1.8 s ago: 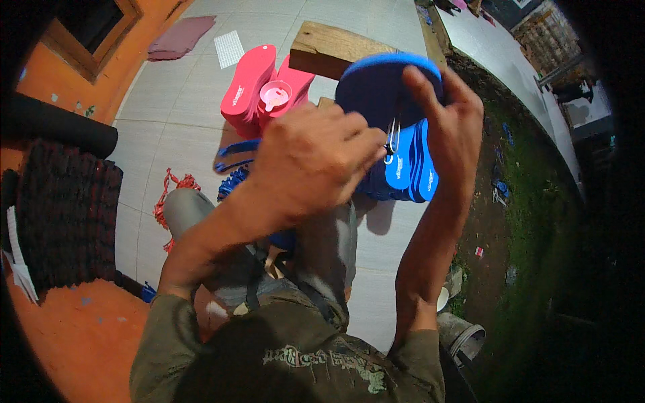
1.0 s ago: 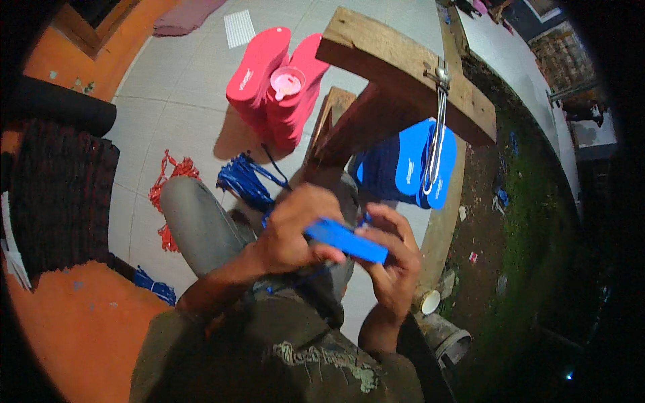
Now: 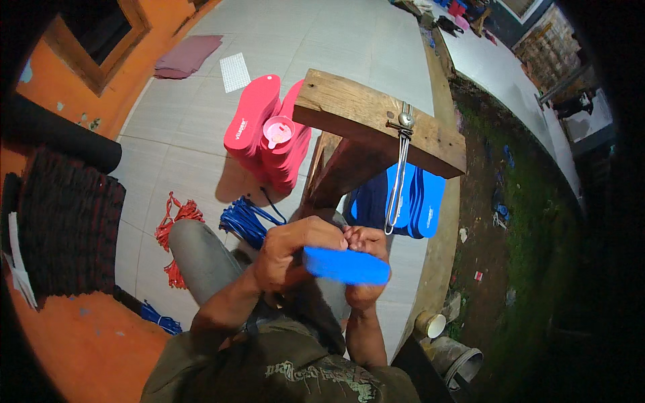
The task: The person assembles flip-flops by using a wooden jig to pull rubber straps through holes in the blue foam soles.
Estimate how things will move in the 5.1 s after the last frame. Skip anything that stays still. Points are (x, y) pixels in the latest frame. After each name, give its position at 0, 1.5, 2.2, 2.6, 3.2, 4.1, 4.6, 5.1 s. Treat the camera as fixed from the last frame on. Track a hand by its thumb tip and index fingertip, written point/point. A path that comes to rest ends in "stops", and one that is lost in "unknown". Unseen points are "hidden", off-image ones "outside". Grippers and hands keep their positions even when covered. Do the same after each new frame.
blue foam flip-flop sole: (345, 268) (382, 146) (382, 146) (382, 146) (388, 143) (391, 140) (397, 143) (396, 143)
blue rubber strap: hidden (329, 208) (323, 256) (327, 222) (366, 231) (355, 218) (356, 216) (361, 218)
left hand: (331, 269)/(338, 250) (322, 205)/(324, 200) (327, 250)/(330, 239) (279, 222)/(290, 222) (392, 105)/(374, 81) (428, 124)/(404, 110) (429, 125)/(397, 109) (429, 121)/(399, 107)
right hand: (344, 261)/(355, 247) (314, 221)/(324, 215) (343, 267)/(340, 264) (358, 277)/(354, 264) (406, 200)/(397, 197) (387, 222)/(366, 220) (415, 242)/(381, 237) (402, 209)/(380, 220)

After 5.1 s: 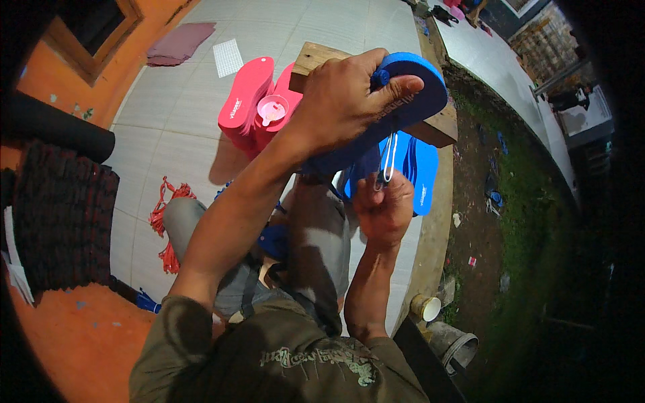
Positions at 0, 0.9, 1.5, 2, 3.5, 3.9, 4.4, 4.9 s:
blue foam flip-flop sole: (388, 116) (395, 222) (394, 219) (424, 118) (415, 112) (423, 139) (361, 245) (340, 230)
blue rubber strap: (355, 183) (349, 273) (308, 231) (367, 88) (381, 167) (359, 190) (336, 215) (317, 233)
left hand: (418, 88)/(390, 78) (376, 224)/(366, 192) (378, 207)/(383, 178) (395, 85)/(386, 65) (385, 149)/(363, 175) (428, 98)/(412, 85) (336, 245)/(342, 220) (268, 233)/(270, 209)
right hand: (396, 175)/(374, 187) (372, 235)/(407, 207) (410, 215)/(423, 209) (422, 95)/(445, 82) (424, 103)/(436, 88) (419, 129)/(430, 109) (356, 246)/(369, 229) (397, 225)/(392, 213)

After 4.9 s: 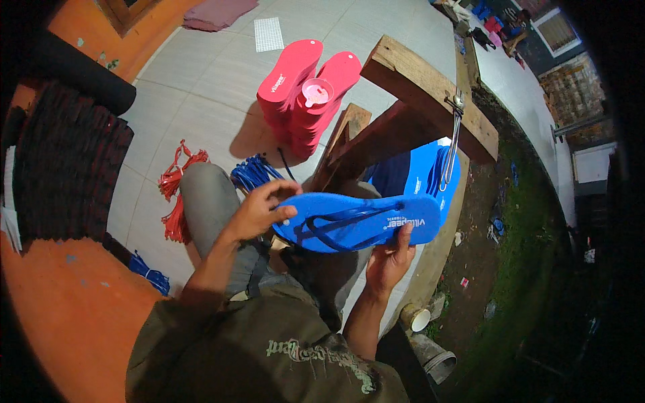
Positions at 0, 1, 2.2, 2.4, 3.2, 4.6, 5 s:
blue foam flip-flop sole: (358, 222) (230, 163) (327, 264) (285, 239) (148, 151) stops
blue rubber strap: (338, 222) (222, 174) (321, 255) (276, 240) (148, 149) stops
blue flip-flop with strap: (295, 223) (292, 227) (321, 261) (291, 213) (157, 149) stops
blue foam flip-flop sole: (421, 171) (421, 171) (421, 171) (421, 171) (419, 179) (414, 201) (426, 128)
left hand: (299, 214)/(301, 193) (177, 175)/(181, 162) (310, 238)/(319, 230) (231, 219)/(244, 206) (127, 158)/(134, 147) (400, 215)/(410, 187) (394, 130)/(364, 101)
right hand: (410, 226)/(407, 216) (283, 220)/(287, 201) (342, 267)/(354, 235) (389, 247)/(397, 210) (408, 182)/(432, 180) (429, 225)/(436, 213) (470, 162)/(506, 178)

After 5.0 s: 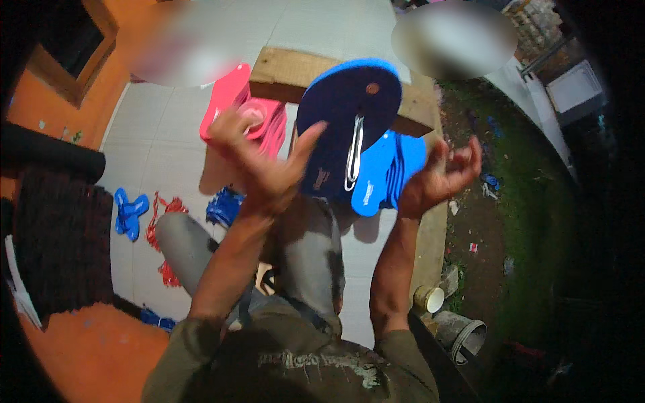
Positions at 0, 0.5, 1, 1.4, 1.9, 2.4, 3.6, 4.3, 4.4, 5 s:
blue foam flip-flop sole: (415, 161) (415, 195) (345, 248) (357, 234) (356, 142) stops
blue rubber strap: (257, 199) (257, 199) (257, 199) (257, 199) (257, 199) (251, 204) (309, 237) (287, 248) (286, 260) (296, 257)
left hand: (312, 138)/(263, 123) (332, 235)/(322, 223) (330, 248)/(333, 222) (337, 228)/(345, 207) (230, 143)/(222, 157) (268, 213)/(271, 208) (287, 213)/(281, 218) (285, 260)/(278, 263) (286, 263)/(281, 270) (291, 247)/(295, 257)
right hand: (417, 140)/(466, 142) (389, 218)/(419, 209) (349, 250)/(358, 227) (374, 231)/(381, 222) (365, 192)/(399, 187) (295, 224)/(299, 225) (310, 216)/(301, 223) (289, 251)/(289, 253) (296, 254)/(291, 261) (316, 243)/(302, 250)

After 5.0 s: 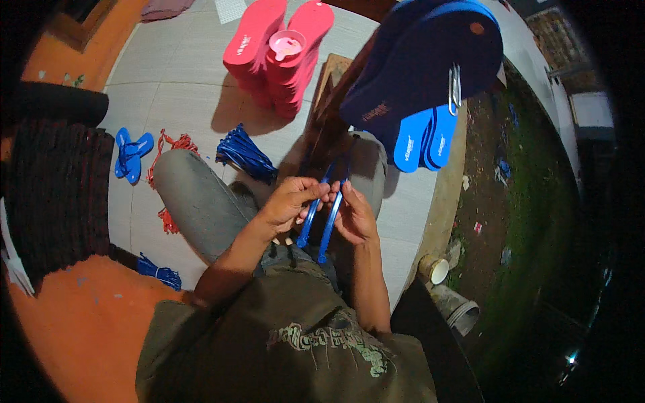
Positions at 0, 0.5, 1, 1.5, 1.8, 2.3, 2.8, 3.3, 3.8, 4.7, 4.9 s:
blue foam flip-flop sole: (428, 76) (428, 76) (428, 76) (428, 76) (428, 76) (428, 76) (427, 77) (439, 90) (443, 96) (372, 188) (364, 176)
blue rubber strap: (329, 196) (334, 192) (358, 191) (420, 177) (440, 130) (448, 128) (422, 145) (423, 159) (437, 163) (354, 239) (333, 228)
left hand: (324, 184)/(326, 196) (334, 184)/(332, 193) (340, 219)/(332, 188) (325, 199)/(303, 155) (316, 195)/(296, 154) (314, 194)/(297, 154) (314, 159)/(306, 140) (471, 62)/(449, 58) (464, 79)/(443, 68) (365, 204)/(347, 149) (334, 197)/(307, 156)
right hand: (350, 183)/(335, 189) (353, 179)/(336, 183) (399, 161)/(386, 147) (450, 138)/(441, 128) (445, 130)/(431, 126) (450, 113)/(443, 118) (465, 66)/(466, 60) (465, 81)/(453, 74) (459, 99)/(458, 90) (382, 191)/(392, 164) (407, 176)/(411, 159)

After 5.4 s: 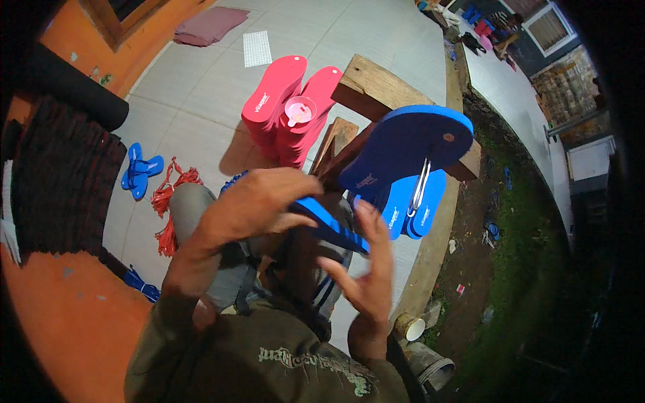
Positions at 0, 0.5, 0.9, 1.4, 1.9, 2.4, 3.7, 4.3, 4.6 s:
blue foam flip-flop sole: (321, 222) (372, 244) (393, 242) (361, 254) (383, 235) (443, 187) (352, 254) (379, 245) (386, 236)
blue rubber strap: (324, 292) hidden hidden hidden hidden (347, 278) hidden hidden hidden
left hand: (305, 227)/(304, 187) (371, 253)/(383, 242) (391, 241)/(394, 203) (354, 268)/(374, 249) (385, 241)/(395, 234) (426, 213)/(423, 157) (342, 268)/(357, 247) (372, 248)/(383, 239) (380, 236)/(391, 225)
right hand: (348, 246)/(368, 215) (394, 266)/(399, 242) (415, 245)/(419, 220) (375, 258)/(386, 242) (395, 238)/(409, 229) (440, 216)/(455, 200) (410, 203)/(389, 223) (392, 258)/(403, 243) (399, 237)/(413, 231)

